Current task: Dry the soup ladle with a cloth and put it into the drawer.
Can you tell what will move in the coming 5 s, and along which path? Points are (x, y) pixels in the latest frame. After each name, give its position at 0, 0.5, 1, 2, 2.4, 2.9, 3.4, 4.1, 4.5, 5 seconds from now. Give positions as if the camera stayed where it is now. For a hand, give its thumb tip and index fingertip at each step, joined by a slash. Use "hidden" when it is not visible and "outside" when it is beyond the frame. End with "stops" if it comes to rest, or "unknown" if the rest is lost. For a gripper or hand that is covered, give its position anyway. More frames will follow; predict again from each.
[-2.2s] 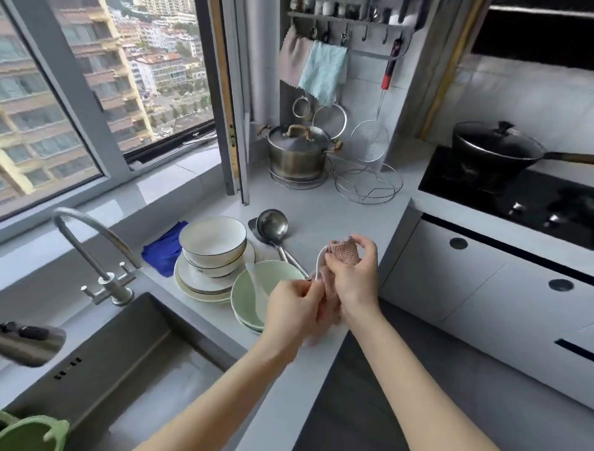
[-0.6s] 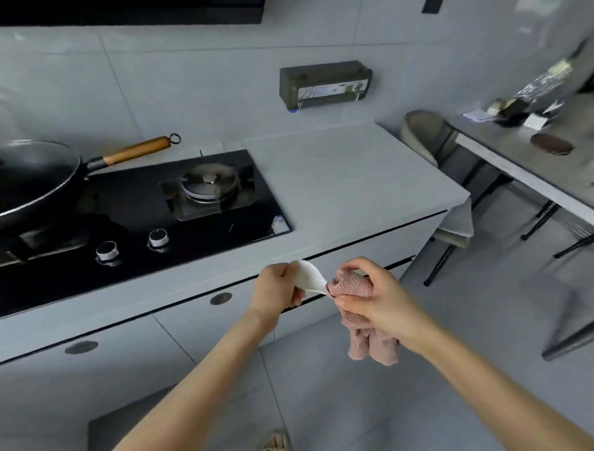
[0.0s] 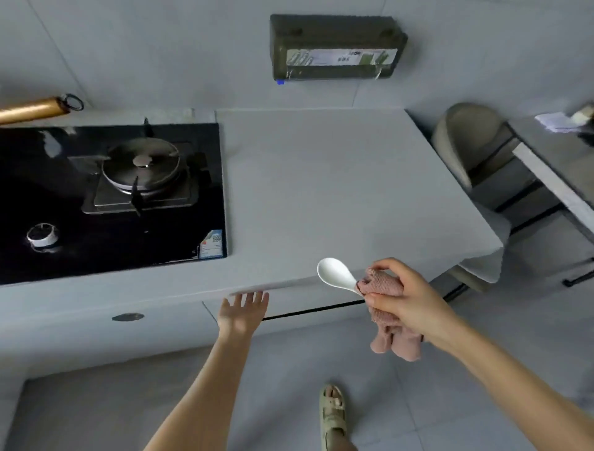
pink cloth: (390, 314) (409, 289) (369, 332) (329, 348) (321, 335) (322, 335) (314, 353) outside hidden hidden
white ceramic soup spoon: (345, 279) (368, 269) (326, 314) (250, 331) (246, 310) (242, 308) (242, 307) (242, 307) hidden hidden
dish rack drawer with black handle: (325, 296) (343, 285) (357, 334) (347, 350) (347, 350) (347, 350) (347, 350) (347, 350) hidden hidden
left hand: (231, 296)/(246, 284) (237, 293)/(253, 292) (254, 393)/(265, 409) (249, 339)/(254, 341) (238, 321)/(237, 318) (247, 329)/(231, 315) (237, 356)/(237, 341) outside unknown
right hand: (366, 297)/(365, 274) (386, 279)/(383, 260) (343, 324)/(337, 302) (314, 345)/(311, 325) (305, 329)/(304, 313) (306, 329)/(305, 311) (291, 344)/(292, 324) outside unknown

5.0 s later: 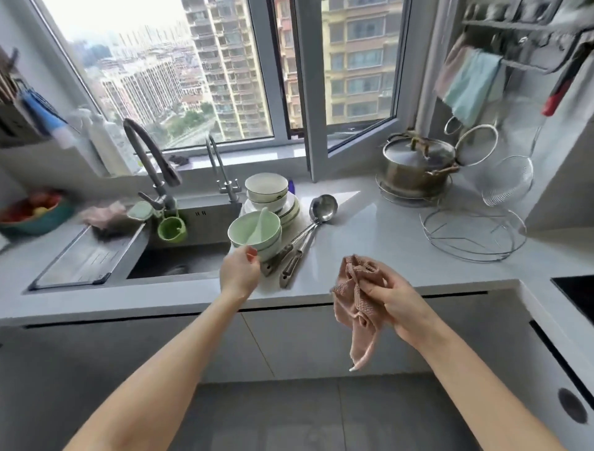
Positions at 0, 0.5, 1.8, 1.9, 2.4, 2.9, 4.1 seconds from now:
pink cloth: (358, 305) (297, 245) (250, 188) (253, 188) (265, 190) (246, 185) (328, 269)
white ceramic soup spoon: (257, 231) (254, 231) hidden hidden (233, 160) (226, 162) (329, 188)
left hand: (254, 256)/(257, 255) (235, 223)/(238, 226) (245, 194)/(242, 200) (243, 187)/(237, 193) (237, 176)/(238, 182) (234, 159)/(229, 173) (364, 200)/(370, 201)
right hand: (360, 284)/(352, 261) (297, 231)/(293, 216) (241, 187)/(244, 170) (243, 186)/(247, 169) (277, 171)/(275, 175) (240, 184)/(240, 177) (339, 245)/(352, 238)

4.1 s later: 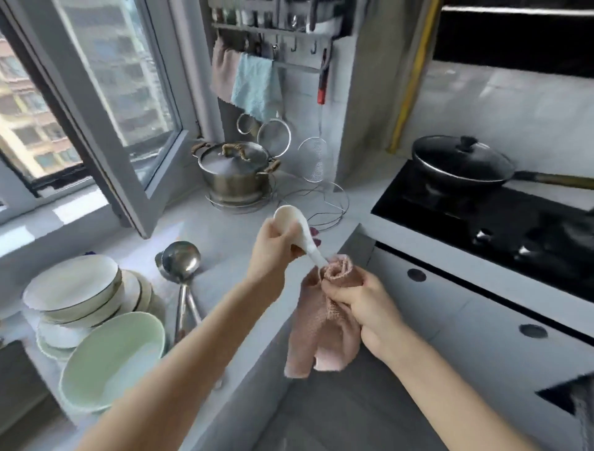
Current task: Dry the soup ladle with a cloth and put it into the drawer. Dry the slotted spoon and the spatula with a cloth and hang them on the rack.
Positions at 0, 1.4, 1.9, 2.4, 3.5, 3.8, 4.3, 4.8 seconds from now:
pink cloth: (325, 318) outside outside outside outside (505, 446) (317, 350) (241, 265)
white ceramic soup spoon: (299, 233) outside outside outside outside hidden hidden hidden
left hand: (297, 226)/(301, 223) outside outside outside (553, 426)/(541, 411) outside (228, 364)/(228, 352) (183, 308)/(177, 305)
right hand: (316, 287)/(319, 269) outside outside outside outside (502, 444)/(485, 396) (302, 336)/(296, 318) (230, 260)/(225, 250)

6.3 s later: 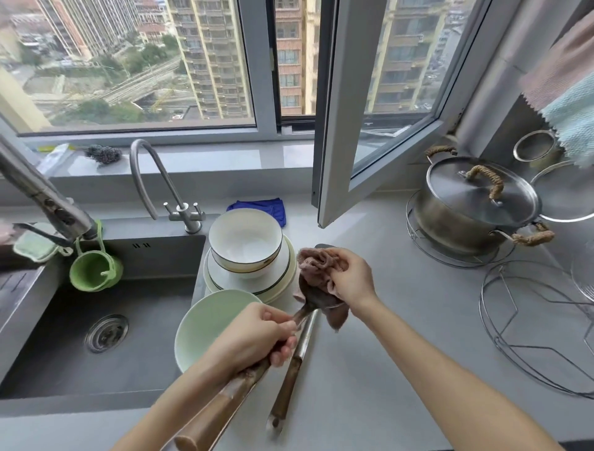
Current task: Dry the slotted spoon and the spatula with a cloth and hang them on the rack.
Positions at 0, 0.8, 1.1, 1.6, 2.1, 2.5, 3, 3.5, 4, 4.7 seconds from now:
pink cloth: (321, 275) (352, 265) (363, 344) (363, 309) (384, 264) (443, 250) (446, 265) (436, 229) (421, 208) (423, 309)
steel ladle with wooden handle: (283, 333) (296, 329) (291, 362) (302, 348) (321, 323) (332, 299) (329, 287) (344, 242) (386, 258) (404, 268)
left hand: (295, 327)/(299, 326) (313, 320)/(317, 320) (308, 360)/(308, 365) (315, 344)/(314, 356) (326, 330)/(329, 350) (317, 308)/(309, 318) (251, 332)/(289, 306) (350, 255)/(350, 273) (354, 284)/(356, 321) (318, 190)/(323, 196)
right hand: (325, 269)/(317, 256) (339, 298)/(324, 272) (373, 340)/(346, 340) (334, 310)/(327, 298) (373, 230)/(401, 247) (356, 266)/(370, 270) (425, 209)/(401, 233) (466, 202)/(433, 192) (431, 184)/(425, 183) (388, 282)/(385, 274)

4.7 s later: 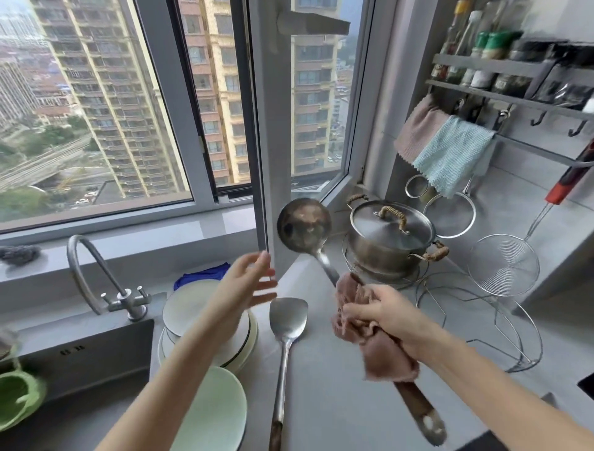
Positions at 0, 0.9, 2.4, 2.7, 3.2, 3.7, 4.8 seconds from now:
pink cloth: (373, 333) (504, 423) (461, 268) (467, 300) (502, 273) (528, 286) outside
steel ladle with wooden handle: (351, 302) (337, 354) (349, 313) (359, 288) (453, 232) (492, 250) (475, 251)
left hand: (269, 252)/(273, 256) (228, 301)/(230, 318) (340, 332)/(343, 348) (373, 283)/(355, 285) (493, 224)/(472, 210) (519, 203)/(512, 203) (509, 221)/(513, 215)
right hand: (342, 317)/(337, 311) (494, 450)/(436, 372) (466, 243)/(484, 242) (449, 276)/(448, 252) (491, 259)/(486, 234) (516, 265)/(516, 252) (591, 218)/(564, 235)

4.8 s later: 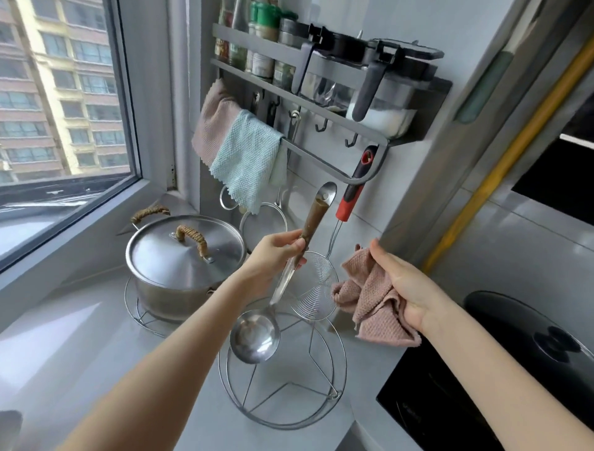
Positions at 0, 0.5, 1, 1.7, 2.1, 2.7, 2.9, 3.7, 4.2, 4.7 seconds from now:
pink cloth: (374, 299) (358, 261) (357, 241) (253, 304) outside outside outside outside outside (128, 352)
steel ladle with wooden handle: (289, 272) (293, 211) (298, 208) (257, 266) stops
steel spatula with wooden handle: (9, 428) (9, 428) (9, 428) (9, 428) (9, 428) (9, 428) outside outside outside outside
left hand: (304, 244)/(310, 235) (298, 182)/(307, 175) (304, 178)/(308, 174) (159, 244)/(173, 241) unknown
right hand: (366, 243)/(350, 259) (345, 208)/(334, 221) (347, 191)/(336, 205) (235, 241)/(223, 256) outside outside outside outside outside (154, 319)/(122, 334)

